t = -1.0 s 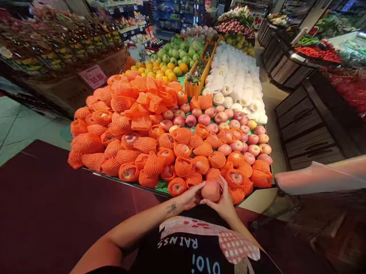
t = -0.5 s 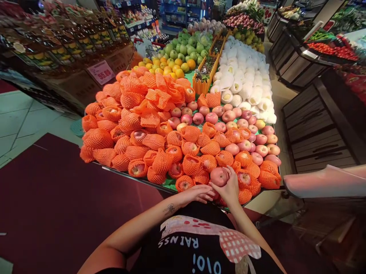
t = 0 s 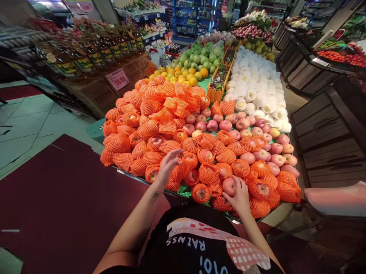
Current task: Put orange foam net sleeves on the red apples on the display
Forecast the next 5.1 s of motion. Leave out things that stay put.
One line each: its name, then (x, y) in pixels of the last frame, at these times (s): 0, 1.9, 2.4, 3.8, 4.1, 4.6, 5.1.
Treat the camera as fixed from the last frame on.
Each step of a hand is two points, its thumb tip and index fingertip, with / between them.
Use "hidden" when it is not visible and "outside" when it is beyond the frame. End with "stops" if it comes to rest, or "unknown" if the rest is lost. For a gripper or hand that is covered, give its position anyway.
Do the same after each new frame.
red apple: (229, 186) (237, 189) hidden hidden hidden hidden hidden
orange foam net sleeve: hidden (235, 219) (231, 188) (242, 219) (240, 217) (233, 207) (240, 203)
left hand: (179, 157)/(181, 151) (236, 198)/(228, 197) (222, 181)/(221, 182) (231, 221)/(238, 210) (227, 217)/(235, 210) (217, 207)/(224, 194) (228, 211)/(227, 185)
right hand: (224, 190)/(232, 176) (243, 213)/(235, 209) (240, 178)/(238, 182) (248, 203)/(242, 202) (247, 203)/(240, 202) (257, 213)/(249, 204) (263, 210)/(254, 203)

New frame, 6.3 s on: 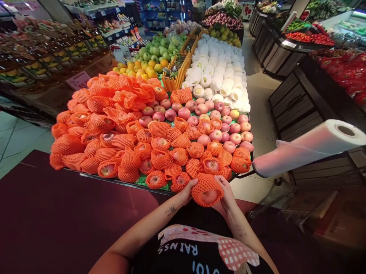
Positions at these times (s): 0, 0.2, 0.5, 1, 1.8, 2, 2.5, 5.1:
red apple: (208, 194) (205, 193) (198, 184) (164, 177) (133, 185) (137, 173) (164, 110) hidden
orange foam net sleeve: (206, 190) (203, 189) (198, 183) (160, 177) (131, 186) (137, 174) (163, 111) hidden
left hand: (198, 177)/(205, 179) (197, 176)/(203, 180) (193, 174)/(194, 178) (160, 163)/(165, 169) (134, 203)/(141, 173) (142, 187)/(149, 161) (170, 120)/(170, 103) unknown
right hand: (215, 177)/(215, 182) (219, 180)/(209, 179) (197, 193)/(202, 176) (164, 181)/(176, 167) (136, 181)/(151, 172) (144, 177)/(162, 166) (174, 171)/(190, 166) (175, 170)/(190, 166)

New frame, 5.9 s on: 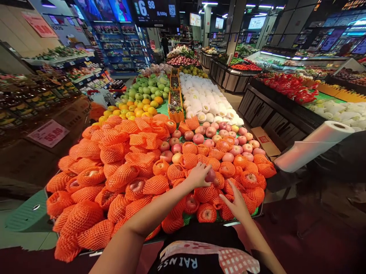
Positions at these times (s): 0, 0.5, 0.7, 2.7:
orange foam net sleeve: hidden hidden (157, 133) (211, 190)
left hand: (210, 185)/(211, 169) (214, 176)/(211, 160) (174, 145)/(168, 139) (201, 176)/(201, 179)
right hand: (221, 194)/(227, 179) (218, 193)/(222, 182) (218, 193)/(223, 182) (218, 179)/(216, 181)

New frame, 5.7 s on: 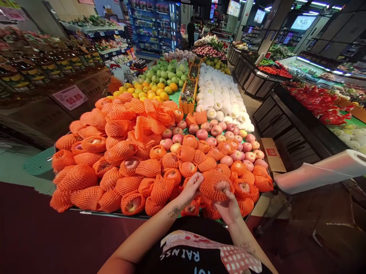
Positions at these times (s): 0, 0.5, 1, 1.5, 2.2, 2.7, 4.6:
red apple: (220, 187) (215, 194) (202, 179) (182, 126) (215, 140) (223, 157) hidden
orange foam net sleeve: (215, 186) (215, 198) (204, 182) (182, 128) (215, 140) (223, 157) hidden
left hand: (206, 177)/(203, 182) (217, 218)/(218, 179) (208, 187)/(201, 167) (189, 132)/(177, 122) (213, 148)/(217, 133) (222, 169)/(226, 151) (232, 165)/(229, 157)
right hand: (223, 189)/(219, 190) (217, 195)/(221, 183) (214, 196)/(222, 181) (211, 199)/(218, 186) stops

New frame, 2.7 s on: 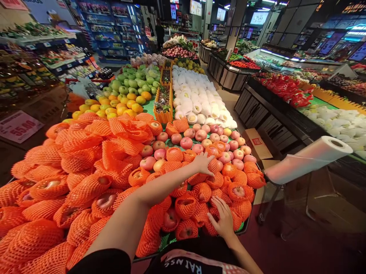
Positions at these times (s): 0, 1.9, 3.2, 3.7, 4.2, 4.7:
orange foam net sleeve: hidden hidden (136, 135) (165, 201) outside (243, 259)
left hand: (213, 178)/(214, 157) (223, 170)/(218, 161) (143, 134)/(137, 135) (154, 212)/(153, 206) (204, 264)/(209, 258) (222, 245)/(225, 247)

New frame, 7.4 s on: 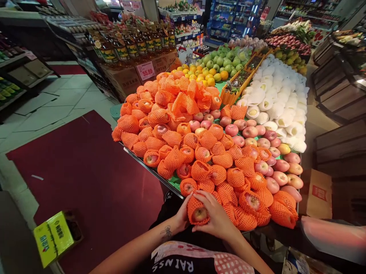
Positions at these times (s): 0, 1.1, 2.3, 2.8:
red apple: (199, 212) (218, 111) (224, 120) (224, 120)
orange foam net sleeve: (197, 209) (217, 113) (223, 121) (223, 121)
left hand: (194, 192)/(203, 197) (134, 180)/(148, 180) (151, 162)/(161, 167) (147, 164)/(159, 168)
right hand: (193, 234)/(193, 196) (211, 112)/(226, 108) (210, 118)/(220, 117) (202, 129)/(210, 123)

